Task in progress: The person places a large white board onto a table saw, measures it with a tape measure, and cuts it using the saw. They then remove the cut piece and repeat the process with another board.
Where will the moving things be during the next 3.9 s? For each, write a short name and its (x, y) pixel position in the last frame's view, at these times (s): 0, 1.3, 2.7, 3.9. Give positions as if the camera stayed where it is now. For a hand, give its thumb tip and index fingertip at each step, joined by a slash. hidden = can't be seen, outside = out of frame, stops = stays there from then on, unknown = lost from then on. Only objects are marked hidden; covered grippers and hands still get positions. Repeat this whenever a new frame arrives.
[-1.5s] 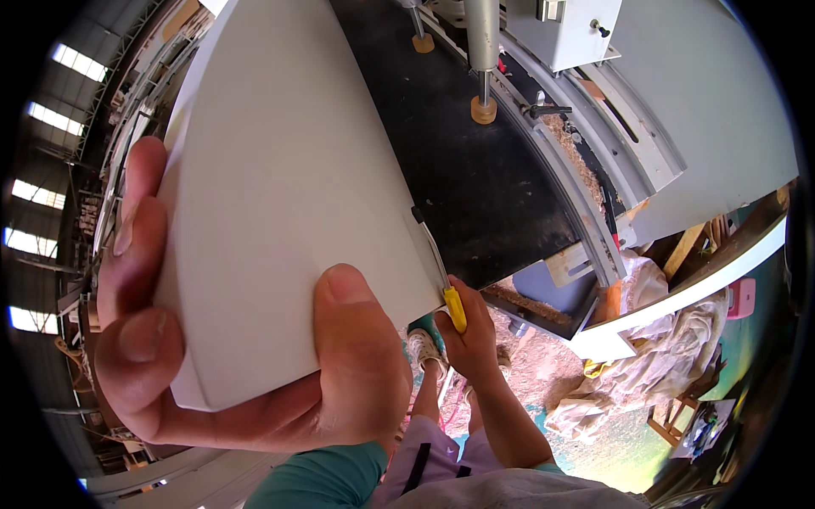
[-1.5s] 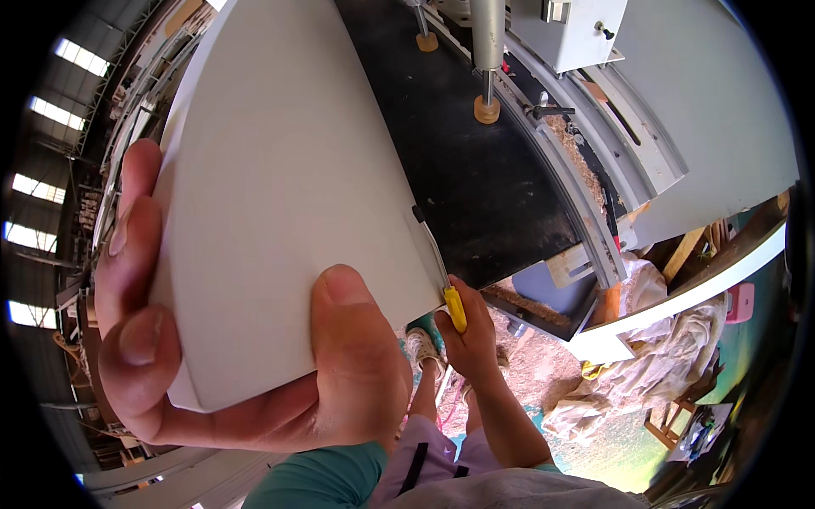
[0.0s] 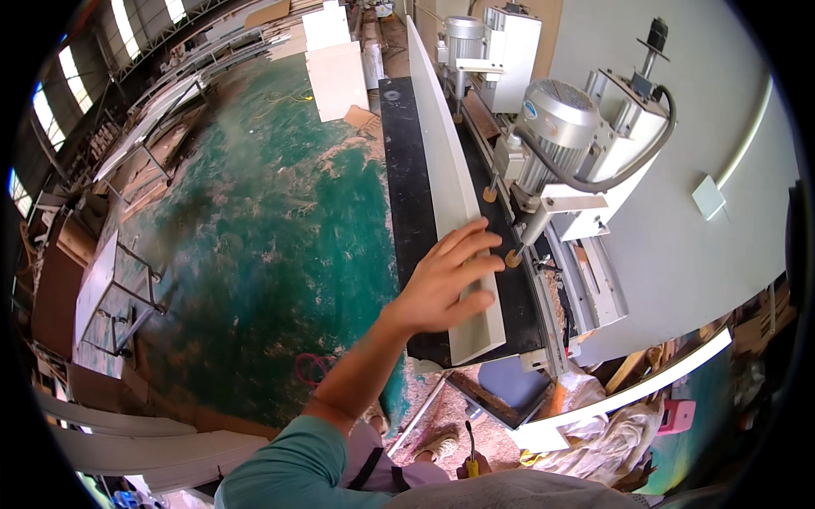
large white board: (448, 191) (426, 119) (409, 144) (399, 164)
yellow air blow gun with pink hose: (472, 466) (480, 165) (506, 278) (482, 261)
left hand: (489, 294)/(496, 265) (461, 106)/(466, 89) (371, 126)/(381, 137) (357, 138)/(361, 151)
right hand: (458, 458)/(468, 444) (481, 169)/(485, 154) (487, 269)/(489, 297) (471, 261)/(484, 264)

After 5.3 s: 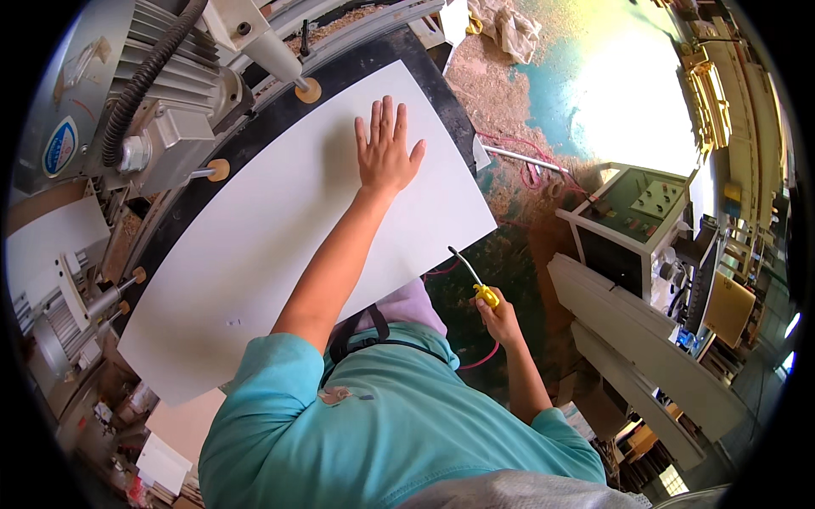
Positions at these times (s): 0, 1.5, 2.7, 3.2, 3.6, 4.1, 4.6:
large white board: (312, 223) (263, 255) (302, 192) (339, 171) stops
yellow air blow gun with pink hose: (485, 295) (476, 279) (519, 168) (372, 235) (229, 252) (216, 263) (216, 263)
black and yellow tape measure: (166, 155) (166, 155) (166, 155) (166, 155) (188, 133) (162, 188) (209, 270)
left hand: (422, 142)/(402, 104) (198, 379)/(206, 379) (271, 313)/(282, 310) (227, 283)/(229, 278) (189, 140)/(180, 118) (150, 189)/(163, 184) (206, 269)/(201, 254)
right hand: (477, 300)/(479, 292) (473, 255)/(477, 255) (501, 160)/(508, 158) (381, 233)/(384, 209) (279, 290)/(259, 269) (192, 238)/(192, 196) (223, 276)/(204, 259)

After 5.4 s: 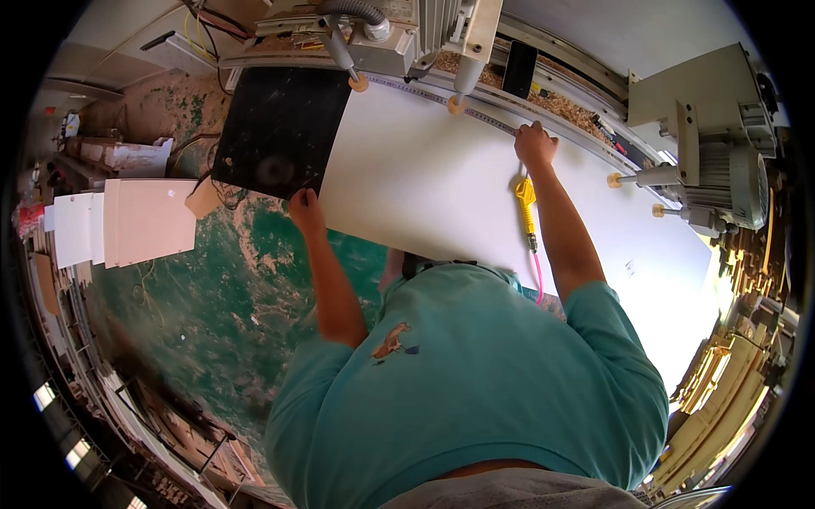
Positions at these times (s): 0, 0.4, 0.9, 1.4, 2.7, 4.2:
large white board: (535, 210) (537, 216) (536, 216) (532, 216) (534, 213) (560, 227)
black and yellow tape measure: (530, 135) (546, 131) (545, 125) (545, 126) (543, 125) (609, 236)
left hand: (309, 189)/(305, 189) (316, 208)/(320, 211) (314, 212)/(325, 216) (308, 213)/(321, 213) (307, 213)/(318, 215) (434, 129)/(441, 137)
right hand: (520, 132)/(523, 135) (537, 130)/(539, 128) (537, 128)/(539, 126) (534, 125)/(536, 126) (532, 122)/(534, 121) (602, 229)/(605, 231)

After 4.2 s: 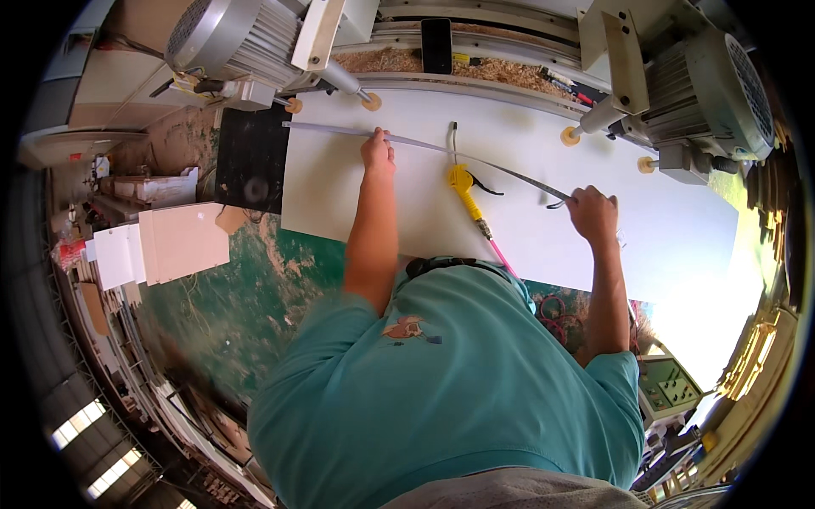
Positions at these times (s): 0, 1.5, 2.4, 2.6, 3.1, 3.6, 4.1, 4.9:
black and yellow tape measure: (581, 206) (659, 166) (546, 251) (522, 250) (469, 215) (541, 174) (526, 169) (546, 175)
left hand: (378, 127)/(386, 133) (441, 116)/(426, 93) (446, 174)/(449, 178) (529, 245)/(535, 221) (476, 198)/(466, 201) (569, 165)/(553, 165) (551, 155)/(535, 155) (572, 162)/(555, 163)
right hand: (571, 199)/(578, 201) (651, 159)/(652, 158) (533, 250)/(533, 245) (507, 239)/(509, 233) (691, 237)/(681, 232) (654, 217)/(649, 222) stops

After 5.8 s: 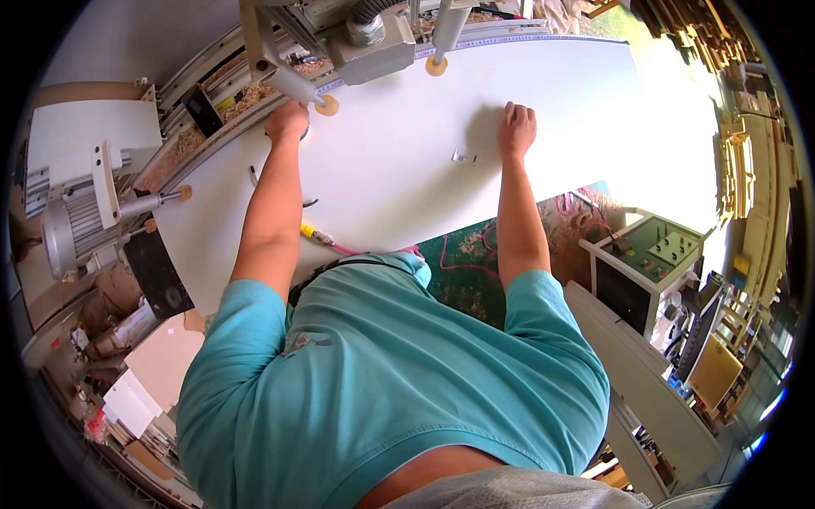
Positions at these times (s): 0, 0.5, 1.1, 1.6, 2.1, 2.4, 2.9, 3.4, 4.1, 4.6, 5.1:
black and yellow tape measure: (299, 127) (297, 128) (296, 128) (295, 127) (325, 159) (426, 184) (305, 229) (419, 189) (418, 136) (494, 76) (484, 98)
left hand: (303, 100)/(297, 107) (303, 98)/(296, 104) (302, 99)/(293, 107) (308, 96)/(294, 101) (353, 134)/(344, 135) (451, 159)/(440, 165) (309, 226)/(317, 226) (187, 234)/(203, 227) (236, 208)/(220, 202) (239, 215)/(223, 211) (240, 212)/(224, 210)
right hand: (510, 104)/(510, 111) (434, 64)/(452, 9) (442, 55)/outside (430, 56)/(454, 1) (468, 86)/(467, 77) (539, 124)/(527, 108) (304, 251)/(300, 201) (388, 185)/(402, 185) (387, 126)/(406, 129) (472, 65)/(485, 70) (457, 95)/(472, 96)

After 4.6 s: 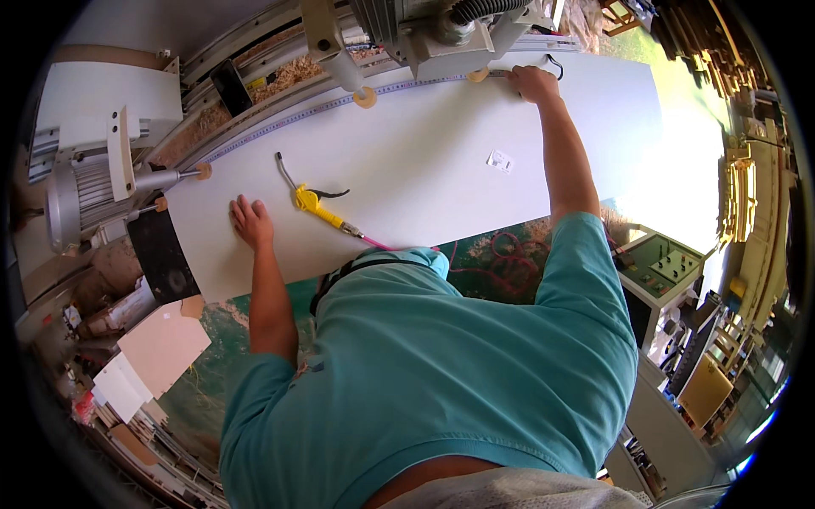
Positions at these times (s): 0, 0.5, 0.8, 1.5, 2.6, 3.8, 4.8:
yellow air blow gun with pink hose: (308, 200) (308, 200) (308, 200) (308, 200) (425, 268) (528, 446) (493, 342)
black and yellow tape measure: (526, 85) (517, 106) (392, 178) (277, 80) (277, 80) hidden hidden
left hand: (257, 202)/(240, 196) (259, 199)/(241, 196) (240, 218)/(246, 212) (285, 262)/(276, 251) (300, 280)/(299, 273) (307, 229)/(305, 233) (340, 276)/(341, 272)
right hand: (507, 73)/(518, 79) (493, 101)/(506, 103) (361, 179)/(376, 169) (369, 127)/(370, 117) (427, 279)/(436, 257) (535, 436)/(535, 429) (499, 328)/(502, 314)

